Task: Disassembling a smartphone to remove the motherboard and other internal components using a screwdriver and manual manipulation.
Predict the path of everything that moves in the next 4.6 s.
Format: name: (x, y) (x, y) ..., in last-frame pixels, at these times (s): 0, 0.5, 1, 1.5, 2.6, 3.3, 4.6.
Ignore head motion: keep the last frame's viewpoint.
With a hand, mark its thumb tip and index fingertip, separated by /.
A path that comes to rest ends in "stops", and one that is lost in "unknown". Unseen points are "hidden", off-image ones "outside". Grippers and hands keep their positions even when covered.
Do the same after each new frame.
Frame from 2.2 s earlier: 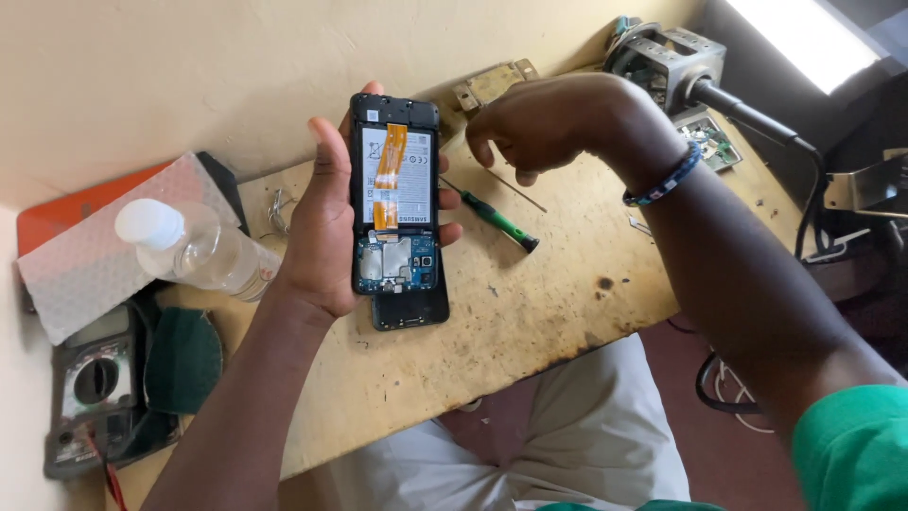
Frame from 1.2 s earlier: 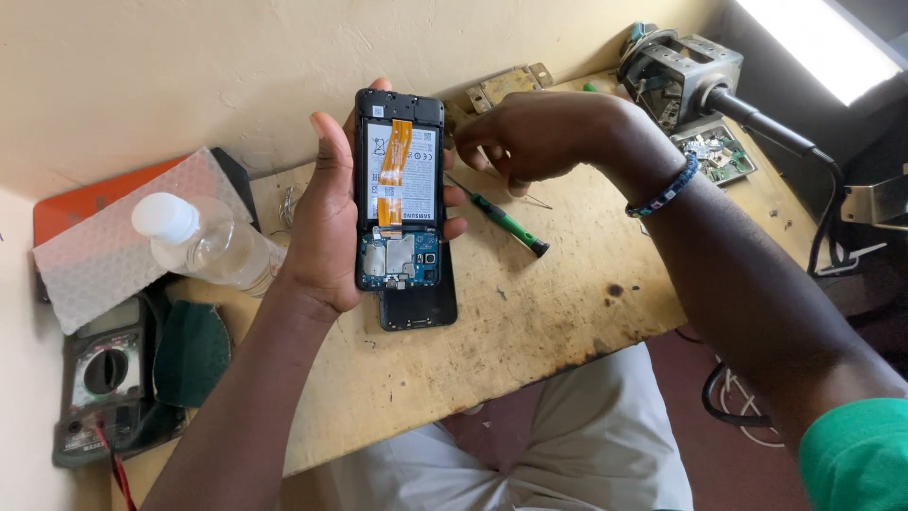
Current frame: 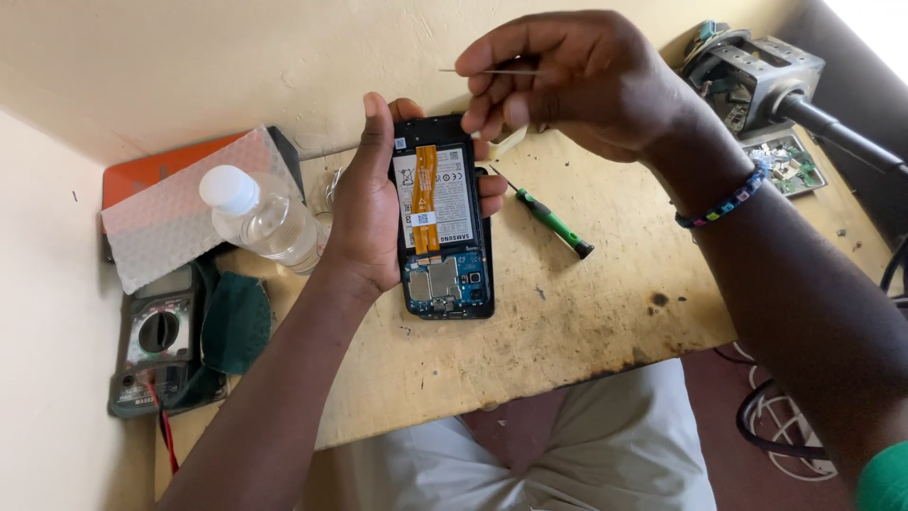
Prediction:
opened smartphone with exposed battery and board: (438, 213) (438, 213) (437, 212) (435, 211) (429, 209) (442, 221) (443, 242)
thin metal pry tool: (497, 71) (500, 61) (499, 66) (498, 68) (493, 71) (493, 59) (468, 96)
small black plastic speaker cover: (430, 132) (430, 132) (427, 130) (422, 128) (412, 126) (443, 142) (468, 169)
left hand: (368, 106)/(425, 122) (372, 108)/(440, 116) (364, 108)/(435, 114) (361, 108)/(433, 112) (349, 105)/(426, 105) (375, 106)/(483, 127) (376, 113)/(503, 174)
right hand: (508, 115)/(468, 70) (490, 72)/(476, 65) (487, 80)/(479, 80) (490, 83)/(478, 80) (482, 89)/(467, 86) (484, 75)/(486, 58) (455, 114)/(468, 80)

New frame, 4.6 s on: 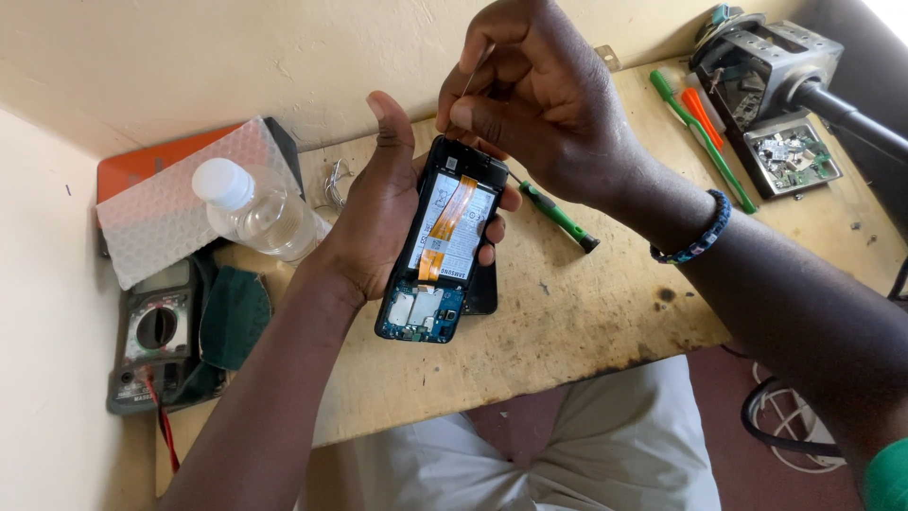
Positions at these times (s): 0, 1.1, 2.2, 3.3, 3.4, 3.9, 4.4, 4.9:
opened smartphone with exposed battery and board: (444, 238) (447, 254) (444, 253) (439, 256) (439, 257) (441, 262) (443, 272) (447, 275)
thin metal pry tool: (470, 85) (463, 87) (466, 91) (464, 104) (464, 105) (463, 112) (456, 126) (453, 135)
small black plastic speaker cover: (470, 162) (485, 184) (479, 180) (478, 182) (477, 183) (483, 191) (492, 207) (502, 217)
left hand: (374, 103)/(506, 167) (411, 112)/(525, 181) (408, 108)/(522, 179) (398, 104)/(524, 182) (394, 106)/(525, 180) (408, 112)/(524, 196) (425, 122)/(532, 213) (483, 161)/(535, 223)
right hand: (457, 105)/(470, 68) (463, 115)/(454, 69) (456, 114)/(461, 76) (453, 127)/(463, 91) (453, 127)/(464, 93) (455, 137)/(460, 99) (460, 147)/(439, 111) (458, 160)/(439, 130)

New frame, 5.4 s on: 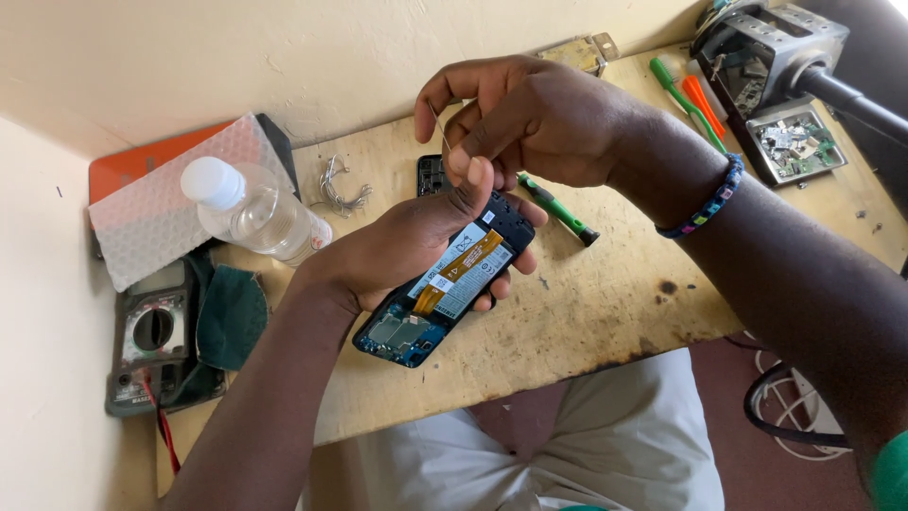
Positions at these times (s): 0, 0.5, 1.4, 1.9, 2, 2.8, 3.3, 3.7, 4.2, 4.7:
opened smartphone with exposed battery and board: (447, 275) (443, 261) (442, 244) (443, 246) (443, 246) (444, 244) (441, 244) (443, 250) (450, 260) (437, 233)
thin metal pry tool: (445, 141) (454, 103) (482, 58) (487, 58) (487, 58) (470, 70) (465, 74) (460, 89) (462, 105) hidden
small black plastic speaker cover: (508, 220) (499, 200) (484, 173) (488, 175) (488, 175) (485, 172) (480, 171) (486, 179) (505, 198) (471, 155)
left hand: (489, 163)/(541, 225) (461, 139)/(533, 206) (418, 110)/(531, 174) (417, 112)/(535, 174) (419, 112)/(536, 175) (419, 113)/(531, 169) (416, 110)/(523, 170) (425, 114)/(527, 182) (470, 145)/(536, 200) (425, 102)/(508, 147)
right hand: (470, 164)/(425, 137) (458, 124)/(439, 91) (479, 90)/(477, 47) (486, 85)/(481, 45) (488, 86)/(483, 43) (462, 92)/(471, 56) (454, 101)/(465, 61) (462, 109)/(449, 68) (472, 130)/(449, 95) (517, 97)/(470, 97)

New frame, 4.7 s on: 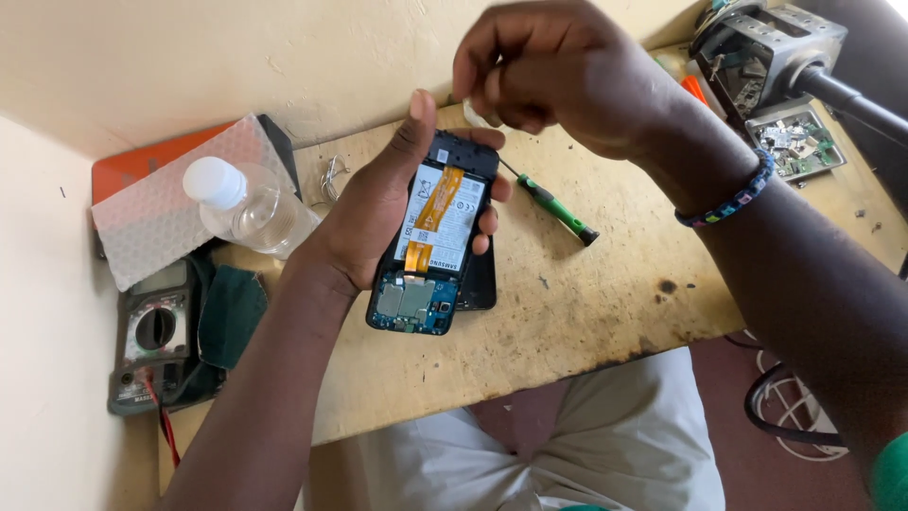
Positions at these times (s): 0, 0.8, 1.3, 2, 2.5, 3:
opened smartphone with exposed battery and board: (434, 231) (398, 194) (393, 184) (387, 176) (408, 192) (402, 189)
small black plastic speaker cover: (465, 153) (485, 131) (460, 172) (467, 189) stops
left hand: (421, 102)/(504, 146) (344, 64)/(418, 88) (333, 64)/(393, 63) (313, 67)/(370, 61) (348, 69)/(414, 83) (334, 67)/(404, 76)
right hand: (513, 97)/(467, 97) (490, 142)/(485, 116) (467, 152)/(464, 155) (517, 132)/(521, 140) (565, 110)/(555, 137) (572, 105)/(548, 116)

